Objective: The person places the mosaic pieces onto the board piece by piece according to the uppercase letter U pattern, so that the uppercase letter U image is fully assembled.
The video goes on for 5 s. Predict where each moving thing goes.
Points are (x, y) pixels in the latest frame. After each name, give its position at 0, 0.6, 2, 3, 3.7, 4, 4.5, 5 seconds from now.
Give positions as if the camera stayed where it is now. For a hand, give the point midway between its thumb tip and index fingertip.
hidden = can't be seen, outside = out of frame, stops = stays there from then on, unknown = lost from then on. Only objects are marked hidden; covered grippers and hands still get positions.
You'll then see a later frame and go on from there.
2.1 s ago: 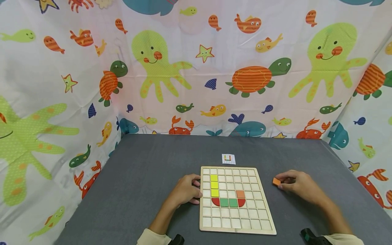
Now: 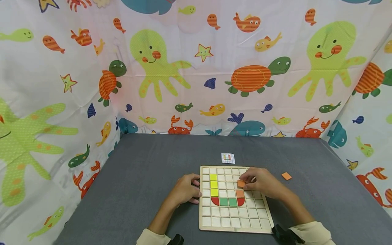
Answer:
orange square tile: (287, 176) (287, 176) (287, 176) (287, 176) (285, 178) (285, 179) (283, 178) (272, 176)
right hand: (241, 182) (239, 182) (256, 175) (277, 173) (284, 176) (285, 177) (282, 177) (271, 176)

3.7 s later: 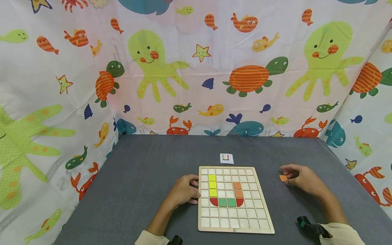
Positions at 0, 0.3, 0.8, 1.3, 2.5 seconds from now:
orange square tile: (284, 178) (283, 178) (282, 178) (270, 176) (244, 175)
right hand: (283, 176) (283, 177) (281, 177) (269, 176) (244, 175)

